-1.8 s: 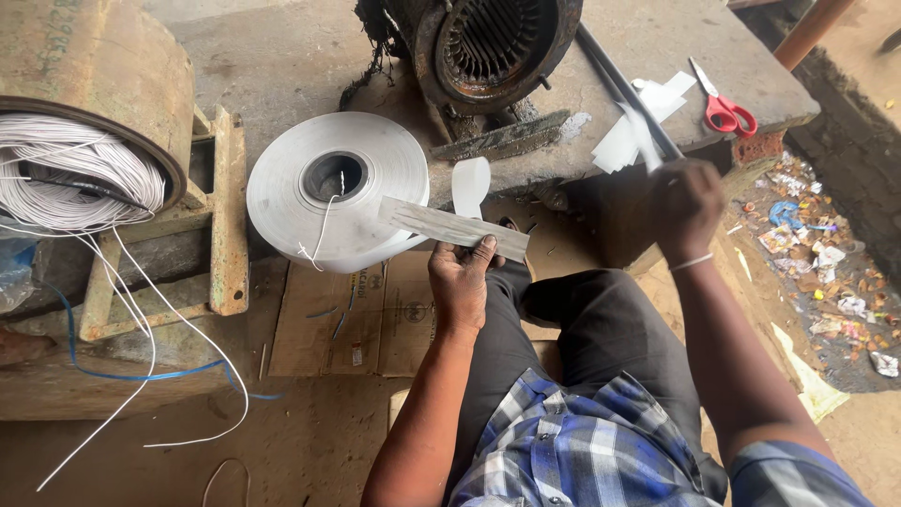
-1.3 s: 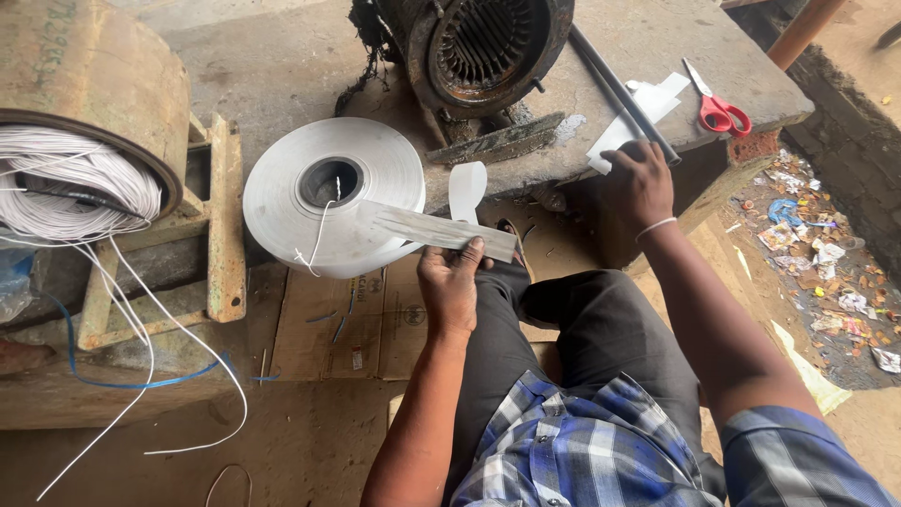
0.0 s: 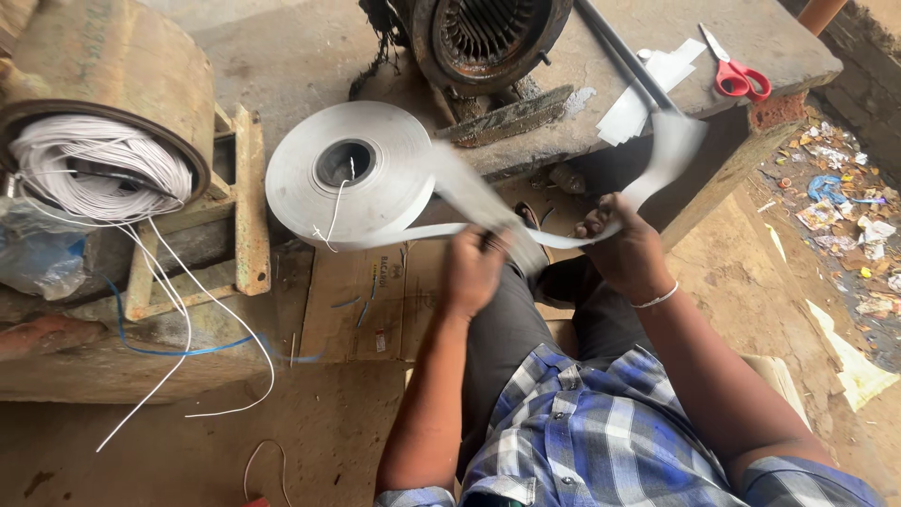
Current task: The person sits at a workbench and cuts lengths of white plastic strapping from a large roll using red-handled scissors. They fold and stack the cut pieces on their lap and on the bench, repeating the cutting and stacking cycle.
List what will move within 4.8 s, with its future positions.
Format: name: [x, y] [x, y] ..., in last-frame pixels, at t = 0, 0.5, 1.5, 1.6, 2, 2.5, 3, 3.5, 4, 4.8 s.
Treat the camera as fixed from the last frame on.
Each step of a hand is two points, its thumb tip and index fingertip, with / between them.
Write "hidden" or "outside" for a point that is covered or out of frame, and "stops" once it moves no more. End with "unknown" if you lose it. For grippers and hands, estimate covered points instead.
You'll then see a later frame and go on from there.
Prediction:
creased, dirty white strip: [487, 208] [536, 211] [492, 235] [500, 241] [498, 250] [502, 239] [503, 240] [504, 242] [470, 255] [438, 223]
left hand: [510, 230]/[511, 220] [548, 241]/[546, 235] [486, 213]/[489, 195] [488, 213]/[500, 198] [492, 212]/[514, 208] [515, 224]/[525, 223] [513, 231]/[522, 221] [514, 230]/[523, 225] [428, 219]/[451, 219] [495, 232]/[483, 192]
right hand: [629, 192]/[608, 207] [575, 206]/[562, 213] [525, 274]/[518, 266] [528, 271]/[522, 269] [537, 254]/[539, 241] [510, 252]/[520, 163] [505, 262]/[515, 169] [505, 264]/[510, 181] [503, 263]/[496, 239] [525, 229]/[523, 223]

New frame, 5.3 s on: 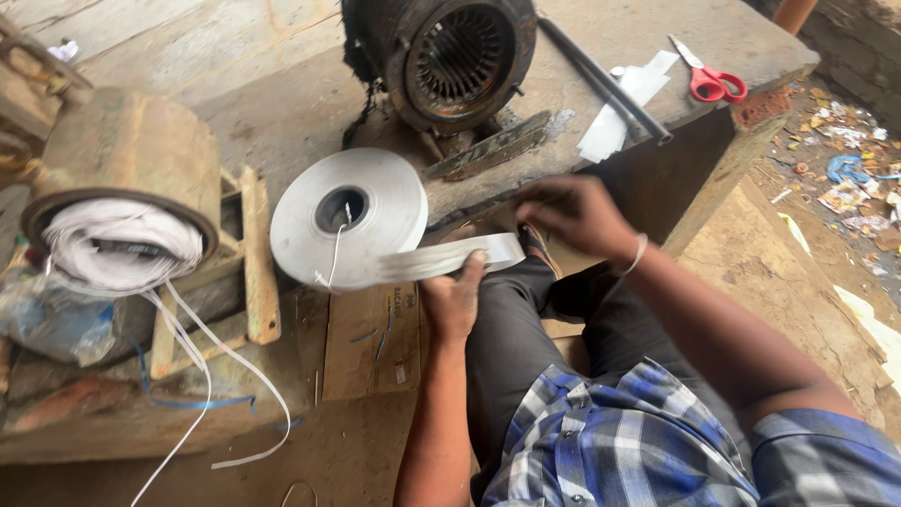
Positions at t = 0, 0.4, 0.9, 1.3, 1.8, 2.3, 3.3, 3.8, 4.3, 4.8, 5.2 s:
red-handled scissors: [705, 76] [698, 68] [688, 93] [520, 318] [499, 291] [504, 294] [642, 142] [693, 63] [692, 68] [691, 73] [690, 78]
creased, dirty white strip: [436, 261] [417, 262] [402, 268] [388, 285] [422, 263] [421, 267] [410, 267] [430, 269] [469, 251] [452, 252] [430, 258]
cut white plastic strip: hidden hidden hidden hidden hidden hidden hidden hidden hidden [639, 104] [612, 118]
left hand: [479, 253]/[469, 231] [459, 246]/[441, 230] [455, 245]/[437, 232] [445, 247]/[432, 229] [468, 243]/[451, 225] [472, 247]/[460, 227] [451, 243]/[429, 227] [493, 248]/[474, 227] [523, 240]/[506, 229] [500, 248]/[488, 227] [483, 241]/[487, 230]
right hand: [536, 205]/[530, 193] [689, 83]/[719, 78] [670, 121]/[664, 121] [551, 343]/[522, 344] [523, 324]/[508, 320] [529, 325]/[514, 324] [649, 173]/[648, 166] [676, 85]/[714, 63] [521, 296]/[510, 282] [657, 133]/[664, 119] [605, 171]/[604, 158]

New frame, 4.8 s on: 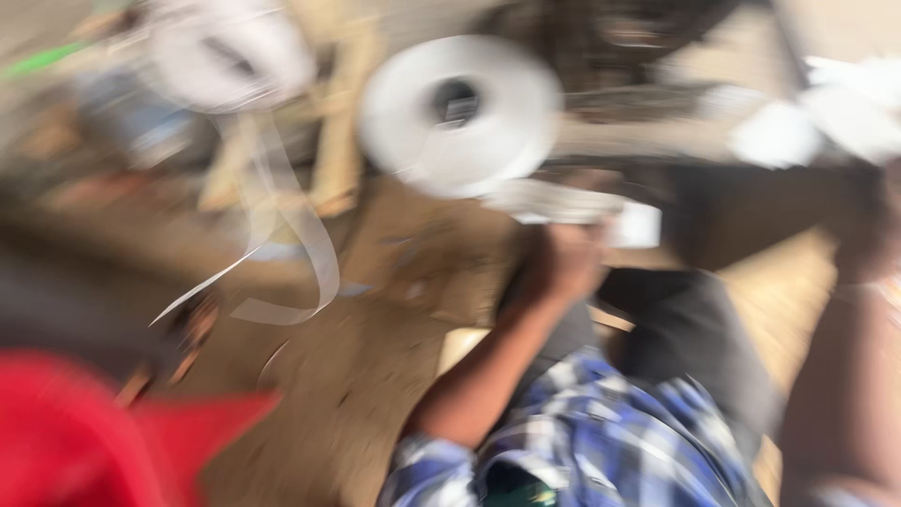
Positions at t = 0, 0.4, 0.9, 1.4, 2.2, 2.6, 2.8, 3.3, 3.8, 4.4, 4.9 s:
creased, dirty white strip: [552, 203] [542, 202] [558, 211] [556, 208] [610, 179] [576, 210] [573, 207] [554, 227] [557, 250] [555, 253] [483, 208]
cut white plastic strip: [855, 121] [817, 125] [818, 123] [830, 111] [809, 117] stops
left hand: [610, 221]/[604, 192] [611, 209]/[619, 197] [615, 214]/[625, 203] [620, 218]/[632, 209] [608, 221]/[592, 173] [576, 190]/[577, 191] [565, 182]/[582, 181] [568, 189]/[586, 190] [582, 208]/[591, 200] [578, 202]/[592, 196] [436, 167]/[452, 161]
right hand: [851, 164]/[871, 151] [767, 184]/[776, 168] [753, 181]/[753, 168] [784, 153]/[783, 118] [632, 183]/[611, 189] [580, 205]/[595, 168] [578, 206]/[614, 158] [592, 199]/[606, 140] [556, 247]/[560, 163] [564, 250]/[560, 178] [528, 226]/[525, 202]

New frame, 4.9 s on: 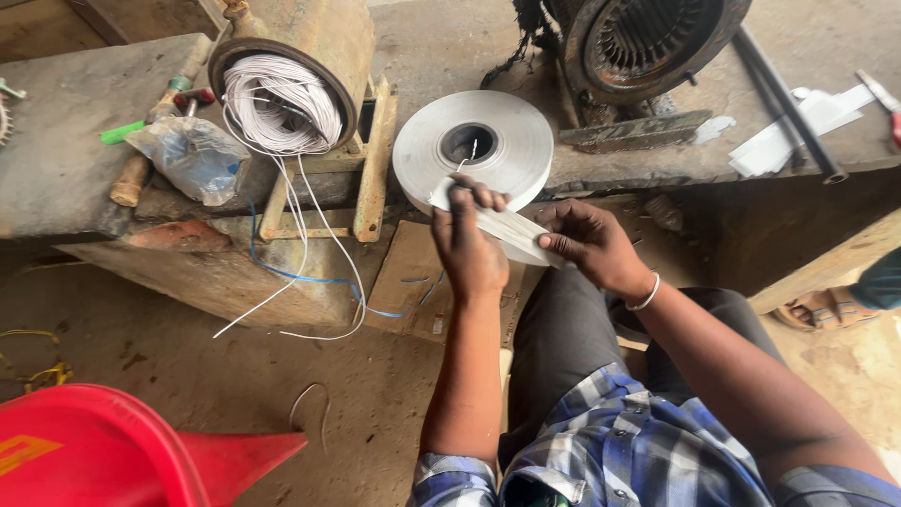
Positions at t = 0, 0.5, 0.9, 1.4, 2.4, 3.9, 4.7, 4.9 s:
red-handled scissors: [887, 106] [887, 106] [887, 106] [887, 106] [887, 106] [543, 257] stops
creased, dirty white strip: [500, 225] [448, 218] [432, 219] [425, 209] [449, 226] [465, 238] stops
left hand: [458, 189]/[471, 184] [388, 198]/[396, 188] [365, 202]/[371, 190] [462, 208]/[441, 176] [484, 215]/[473, 202] [506, 220]/[494, 206] stops
right hand: [542, 242]/[537, 221] [514, 224]/[509, 219] [500, 224]/[494, 216] [501, 203]/[498, 203] outside [563, 289]/[535, 289] [561, 296]/[541, 295] [558, 299]/[543, 298]

